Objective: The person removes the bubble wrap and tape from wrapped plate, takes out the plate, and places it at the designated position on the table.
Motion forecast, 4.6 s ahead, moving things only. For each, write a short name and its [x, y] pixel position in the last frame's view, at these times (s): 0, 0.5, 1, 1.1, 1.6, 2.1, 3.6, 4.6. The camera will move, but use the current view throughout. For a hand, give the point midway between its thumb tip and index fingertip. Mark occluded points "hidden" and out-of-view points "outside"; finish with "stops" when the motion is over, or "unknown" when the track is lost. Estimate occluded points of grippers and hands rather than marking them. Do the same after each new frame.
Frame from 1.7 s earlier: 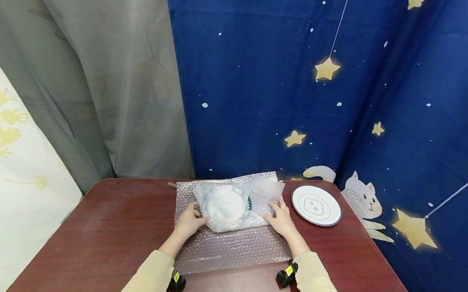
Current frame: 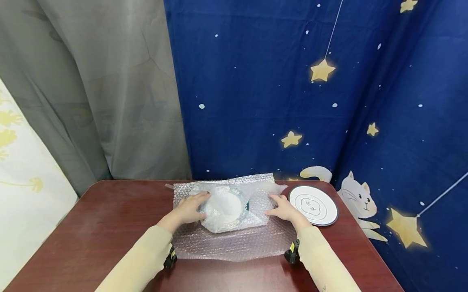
left hand: [204, 205] [204, 195] [204, 188] [204, 186] [206, 185] [205, 187] [196, 220] [205, 240]
right hand: [264, 205] [264, 204] [264, 201] [263, 199] [266, 192] [254, 186] unknown

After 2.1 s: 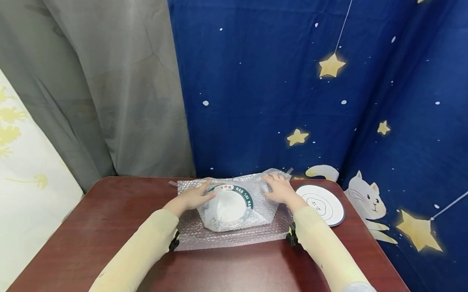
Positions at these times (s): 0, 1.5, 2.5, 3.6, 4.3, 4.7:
small square bubble wrap sheet: [234, 204] [230, 204] [227, 205] [228, 212] stops
left hand: [209, 186] [199, 220] [208, 240] [214, 258] stops

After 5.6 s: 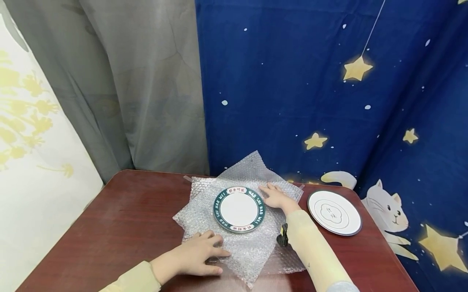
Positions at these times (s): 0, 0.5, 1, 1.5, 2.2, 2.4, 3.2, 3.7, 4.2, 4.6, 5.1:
white plate with green lettered rim: [239, 209] [239, 209] [239, 209] [239, 209] [238, 209] [239, 209] [239, 209] [241, 211] [245, 211] [248, 208] [255, 208]
left hand: [223, 265] [222, 266] [216, 242] [204, 221] [203, 224] stops
right hand: [257, 193] [257, 194] [259, 198] [261, 199] [259, 207] [258, 208] [258, 216] [260, 219] [263, 222] [266, 221] [273, 221]

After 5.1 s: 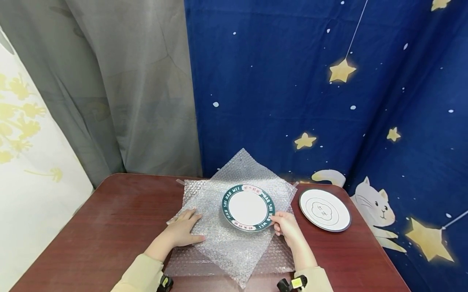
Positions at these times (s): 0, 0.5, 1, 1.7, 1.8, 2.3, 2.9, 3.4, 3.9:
white plate with green lettered rim: [248, 208] [255, 204] [264, 199] [276, 196] [278, 196] [285, 195] [297, 195] [306, 196] [315, 199]
right hand: [266, 220] [273, 219] [282, 215] [292, 214] [292, 213] [300, 213] [310, 213] [318, 215] [324, 218]

